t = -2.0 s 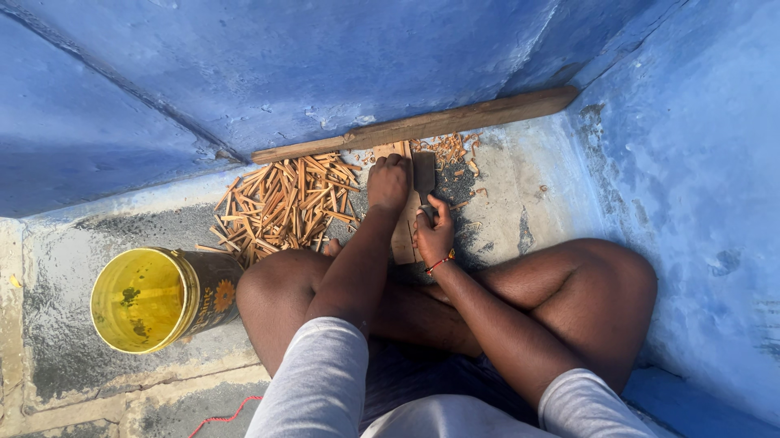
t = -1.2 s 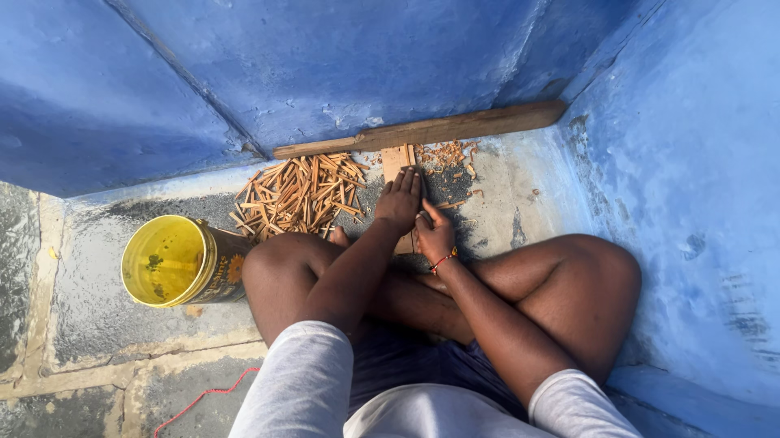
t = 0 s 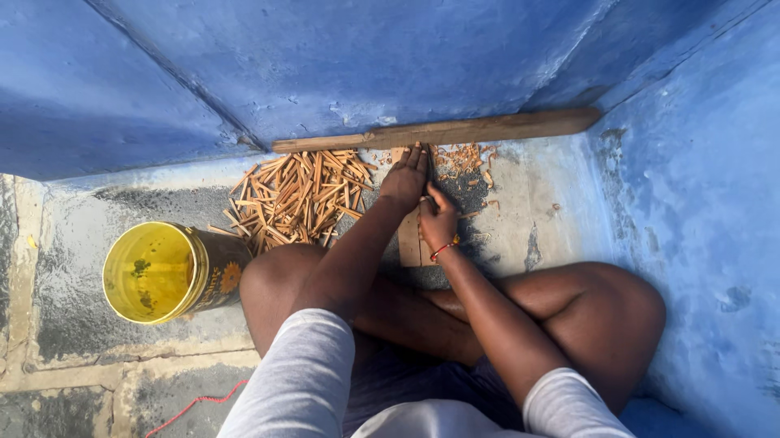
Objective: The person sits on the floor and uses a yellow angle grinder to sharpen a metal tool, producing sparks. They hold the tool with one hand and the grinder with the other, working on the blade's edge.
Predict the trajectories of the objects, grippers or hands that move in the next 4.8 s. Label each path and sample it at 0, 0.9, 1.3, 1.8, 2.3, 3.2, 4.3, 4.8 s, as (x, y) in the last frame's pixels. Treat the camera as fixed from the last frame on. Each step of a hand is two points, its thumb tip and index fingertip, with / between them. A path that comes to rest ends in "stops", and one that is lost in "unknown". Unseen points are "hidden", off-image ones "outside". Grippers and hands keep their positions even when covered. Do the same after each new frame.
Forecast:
wide dark metal chisel: (425, 178) (438, 178) (420, 183) (411, 186) (413, 189) (411, 191) stops
small thin wooden stick: hidden hidden (412, 146) (419, 162) (411, 164) stops
left hand: (419, 181)/(423, 151) (409, 159)/(408, 155) (406, 154)/(405, 137) (409, 152)/(412, 146) (403, 158)/(413, 163) (402, 152)/(411, 153) stops
right hand: (421, 201)/(427, 183) (431, 203)/(440, 186) (414, 211)/(420, 194) (407, 209)/(412, 193) stops

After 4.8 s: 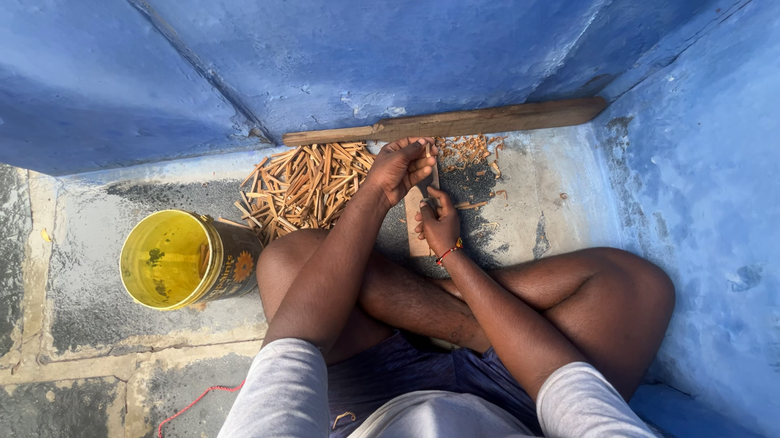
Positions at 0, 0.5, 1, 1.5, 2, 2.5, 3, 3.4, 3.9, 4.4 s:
wide dark metal chisel: (424, 186) (425, 186) (439, 176) (450, 174) (445, 176) (441, 194) (432, 182) (432, 177) (432, 177) (442, 168)
small thin wooden stick: (428, 151) (430, 151) (410, 141) (424, 148) (424, 148) (425, 146) hidden hidden hidden hidden
left hand: (419, 139)/(430, 142) (420, 139)/(427, 140) (413, 142)/(405, 138) (423, 164)/(423, 162) (425, 166)/(426, 159) (440, 198)/(442, 164) (435, 191)/(433, 154) (435, 181)/(434, 147) (435, 185)/(434, 152) (431, 162)/(438, 130)
right hand: (422, 204)/(428, 189) (421, 204)/(427, 189) (433, 201)/(443, 186) (443, 197)/(452, 185) (441, 198)/(448, 187) (437, 210)/(441, 191) (434, 196)/(435, 181) (434, 192)/(436, 178) (436, 191)/(435, 177) (441, 187)/(446, 171)

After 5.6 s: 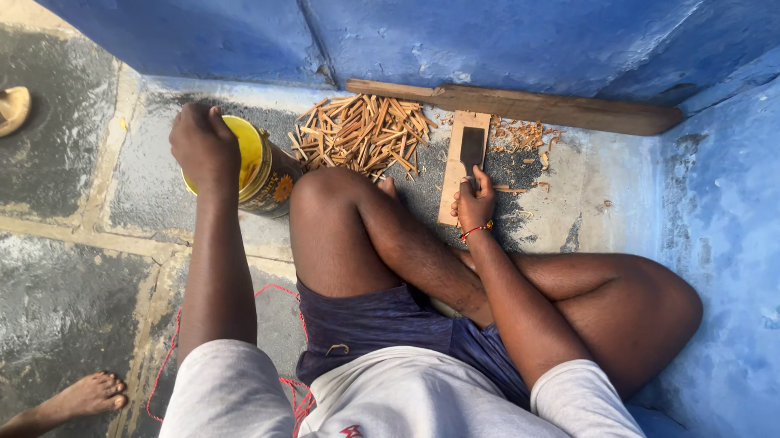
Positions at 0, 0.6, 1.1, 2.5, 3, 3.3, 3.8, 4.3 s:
wide dark metal chisel: (470, 163) (469, 154) (466, 147) (461, 151) (457, 150) (458, 149) (458, 153) (498, 152)
small thin wooden stick: hidden hidden hidden (412, 84) (458, 93) (472, 106) (454, 128) (452, 137)
left hand: (216, 109)/(215, 116) (366, 74)/(362, 66) (379, 97)/(370, 90) (413, 92)/(414, 86) (458, 81)/(464, 70) (466, 88)/(469, 80) (447, 116)/(449, 107) (443, 123)/(446, 120)
right hand: (462, 180)/(473, 166) (460, 176)/(473, 160) (457, 171)/(470, 155) (453, 174)/(465, 158) (448, 171)/(461, 157) (449, 171)/(461, 157) (450, 175)/(462, 160) (482, 171)/(495, 164)

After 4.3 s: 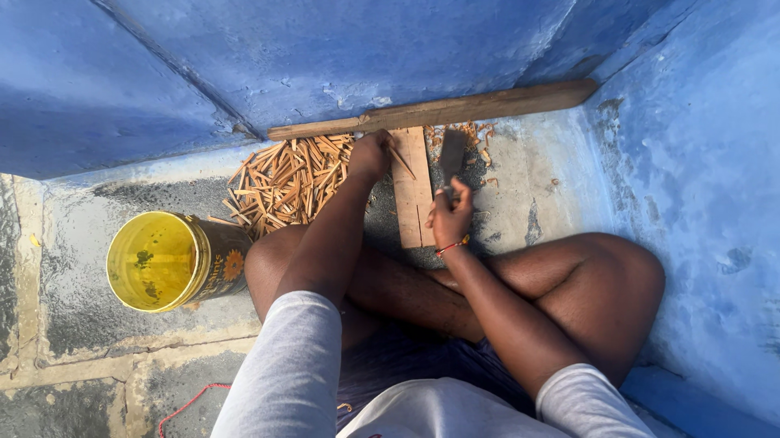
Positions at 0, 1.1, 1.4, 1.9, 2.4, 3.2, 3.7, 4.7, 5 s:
wide dark metal chisel: (450, 168) (448, 175) (446, 174) (439, 172) (431, 172) (425, 188) (428, 170) (424, 189) (427, 196)
small thin wooden stick: (401, 161) (418, 156) (413, 152) (410, 138) (415, 136) stops
left hand: (388, 148)/(391, 145) (418, 177)/(409, 176) (412, 174)/(408, 177) (411, 159)/(409, 156) (412, 169)/(417, 134) (423, 193)/(426, 165) (428, 177)/(430, 148) (419, 201)/(428, 169) (425, 204)/(429, 174)
right hand: (439, 191)/(450, 180) (438, 193)/(448, 183) (436, 194)/(446, 183) (433, 196)/(442, 184) (426, 202)/(437, 178) (426, 209)/(427, 193) (430, 189)/(429, 174) (421, 212)/(424, 191) (428, 212)/(428, 192)

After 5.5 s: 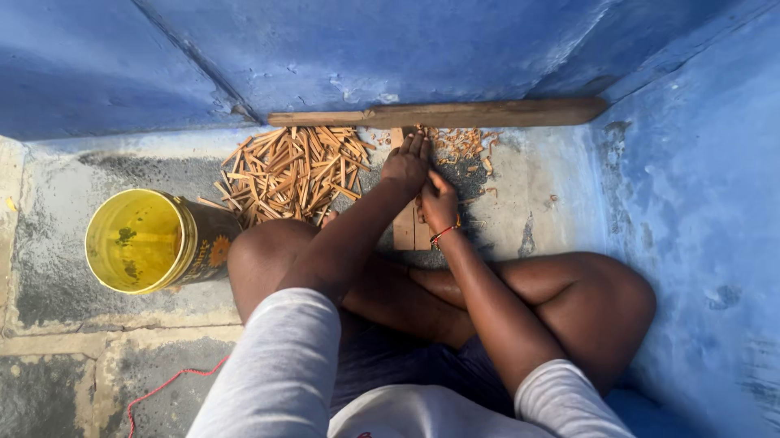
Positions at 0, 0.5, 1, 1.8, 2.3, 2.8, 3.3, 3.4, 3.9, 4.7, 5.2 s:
wide dark metal chisel: (422, 163) (442, 149) (424, 181) (435, 151) (445, 157) (433, 160) (430, 164) (429, 164) (426, 174) (422, 159) (419, 158)
left hand: (419, 166)/(424, 134) (431, 166)/(447, 130) (427, 188)/(429, 153) (404, 150)/(412, 128) (412, 162)/(409, 154) (410, 154)/(412, 145) (411, 154)/(415, 145) (410, 159)/(414, 150) (426, 188)/(429, 146) (424, 173)/(423, 132) (420, 172)/(422, 130)
right hand: (421, 182)/(423, 167) (431, 184)/(444, 159) (428, 200)/(429, 182) (431, 180)/(440, 159) (438, 183)/(448, 165) (430, 184)/(438, 167) (427, 186)/(435, 169) (426, 187)/(434, 170) (424, 191)/(432, 173) (419, 177)/(425, 160) (418, 179)/(422, 162)

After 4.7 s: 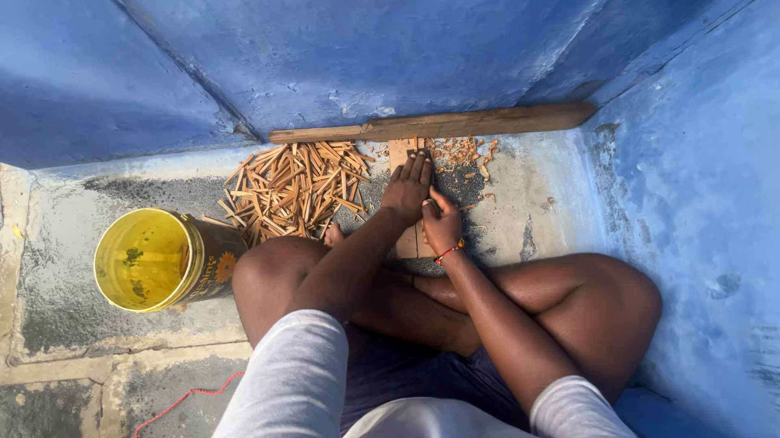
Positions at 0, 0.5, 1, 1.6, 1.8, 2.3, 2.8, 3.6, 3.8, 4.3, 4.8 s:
wide dark metal chisel: (425, 186) (422, 185) (422, 182) (421, 179) (455, 172) (467, 180) (477, 178) (461, 181) (456, 182) (447, 187) (447, 188)
small thin wooden stick: (418, 146) (418, 146) (418, 146) hidden hidden hidden hidden (438, 164) (436, 166) (433, 170) (435, 156)
left hand: (427, 200)/(425, 159) (423, 199)/(425, 157) (423, 199)/(424, 154) (396, 187)/(398, 163) (393, 180)/(394, 155) (413, 179)/(410, 175) (433, 189)/(438, 187) (428, 165)/(436, 158) (433, 167)/(442, 161) (420, 154)/(425, 146) (409, 150)/(413, 150)
right hand: (423, 205)/(428, 187) (421, 206)/(426, 189) (420, 201)/(426, 183) (422, 199)/(427, 182) (449, 200)/(458, 181) (460, 200)/(468, 186) (467, 198)/(477, 184) (455, 201)/(464, 187) (449, 203)/(458, 189) (442, 207)/(451, 192) (441, 207)/(450, 192)

